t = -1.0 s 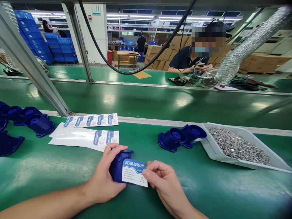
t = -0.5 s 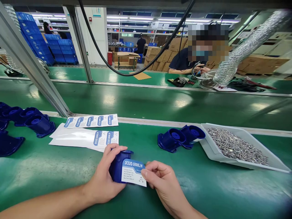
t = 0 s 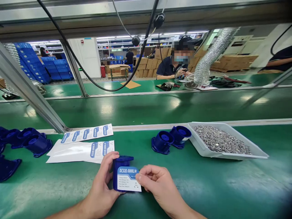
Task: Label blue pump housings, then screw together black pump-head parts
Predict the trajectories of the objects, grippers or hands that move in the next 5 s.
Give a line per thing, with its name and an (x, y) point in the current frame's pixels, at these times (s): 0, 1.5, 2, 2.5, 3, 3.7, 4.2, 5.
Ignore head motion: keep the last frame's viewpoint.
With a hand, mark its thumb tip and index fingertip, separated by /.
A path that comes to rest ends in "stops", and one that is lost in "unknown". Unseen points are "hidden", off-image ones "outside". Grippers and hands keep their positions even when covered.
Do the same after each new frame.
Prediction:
blue pump housing: (120, 172) (124, 179) (125, 169) (124, 176) (125, 178) (124, 184) stops
blue and white product label: (129, 179) (135, 189) (135, 170) (128, 174) (130, 177) (129, 185) (128, 182) (128, 181)
left hand: (128, 185)/(119, 156) (128, 187)/(132, 172) (131, 189)/(117, 160) (127, 187)/(122, 158) (124, 186)/(125, 165) (128, 194)/(120, 183) (125, 196)/(124, 173) (125, 193)/(123, 173)
right hand: (133, 176)/(137, 181) (126, 185)/(130, 165) (124, 191)/(137, 145) (129, 202)/(134, 147) (129, 193)/(128, 166) (129, 200)/(126, 174) (127, 200)/(127, 172) (124, 208)/(123, 166)

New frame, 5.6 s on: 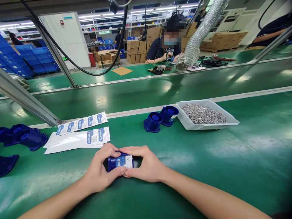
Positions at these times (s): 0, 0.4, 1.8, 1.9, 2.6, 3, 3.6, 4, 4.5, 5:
blue pump housing: (120, 162) (120, 163) (120, 163) (120, 164) (120, 165) (122, 167) (123, 168) (124, 165) (123, 160) (118, 158)
blue and white product label: (124, 162) (125, 163) (126, 163) (125, 163) (124, 166) (126, 172) (126, 171) (128, 168) (125, 165) (118, 168)
left hand: (124, 166)/(120, 158) (123, 158)/(119, 160) (119, 152)/(119, 154) (119, 153)/(119, 154) (111, 155)/(116, 146) (116, 163)/(120, 150) (117, 159)/(117, 149) (104, 165)/(113, 143) (114, 162)/(118, 145) (118, 157)/(116, 148)
right hand: (123, 176)/(116, 152) (123, 172)/(117, 152) (119, 172)/(122, 157) (118, 169)/(121, 156) (117, 176)/(113, 155) (116, 163)/(119, 163) (132, 167)/(127, 150) (127, 156)/(118, 153) (131, 161)/(118, 146) (120, 166)/(115, 144)

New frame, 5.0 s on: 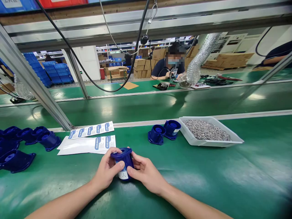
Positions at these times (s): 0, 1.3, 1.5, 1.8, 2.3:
blue and white product label: (123, 172) (122, 171) (121, 169) (123, 166) (123, 165)
left hand: (124, 162)/(122, 154) (118, 157)/(118, 145) (126, 164)/(118, 147) (136, 181)/(117, 146) (133, 176)/(115, 144)
right hand: (125, 169)/(121, 151) (129, 162)/(122, 149) (128, 161)/(122, 150) (129, 156)/(121, 152) (130, 157)/(125, 147)

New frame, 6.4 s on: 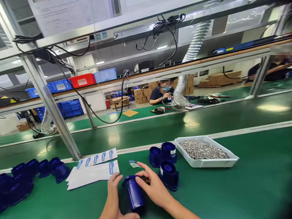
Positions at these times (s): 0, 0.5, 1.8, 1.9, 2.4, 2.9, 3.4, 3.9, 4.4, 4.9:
blue pump housing: (134, 193) (128, 197) (123, 192) (123, 194) (121, 191) (122, 193) stops
blue and white product label: (134, 164) (129, 161) (138, 176) (137, 178) (135, 181) (134, 190) stops
left hand: (137, 218)/(121, 178) (128, 218)/(124, 185) (127, 205)/(122, 174) (126, 205)/(123, 174) (126, 200)/(120, 173) (128, 202)/(124, 174) (127, 203)/(125, 174) stops
right hand: (135, 176)/(135, 163) (132, 202)/(133, 165) (141, 169)/(144, 175) (140, 171)/(143, 177) (138, 176)/(143, 184) (136, 180)/(143, 192) (135, 182)/(142, 194) stops

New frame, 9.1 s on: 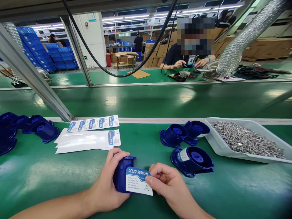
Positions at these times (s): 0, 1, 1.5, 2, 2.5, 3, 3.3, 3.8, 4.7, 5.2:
blue pump housing: (123, 174) (123, 174) (123, 174) (125, 172) (133, 183) (132, 181) (133, 184) (131, 160) (135, 169) (131, 170)
blue and white product label: (139, 181) (139, 180) (138, 180) (136, 178) (146, 193) (144, 187) (145, 193) (138, 156) (140, 168) (136, 169)
left hand: (128, 186)/(131, 155) (127, 187)/(131, 156) (128, 187)/(130, 157) (134, 183)/(127, 157) (134, 187)/(139, 172) (137, 192)/(140, 170) (136, 189)/(140, 172) (141, 185)/(120, 144) (132, 181)/(125, 150) (130, 180)/(127, 154)
right hand: (144, 175)/(151, 183) (144, 175)/(149, 182) (142, 176)/(149, 181) (147, 163)/(149, 168) (137, 189)/(136, 162) (133, 211)/(135, 159) (134, 196)/(137, 167) (133, 192)/(144, 142) (137, 189)/(138, 149) (136, 189)/(134, 164)

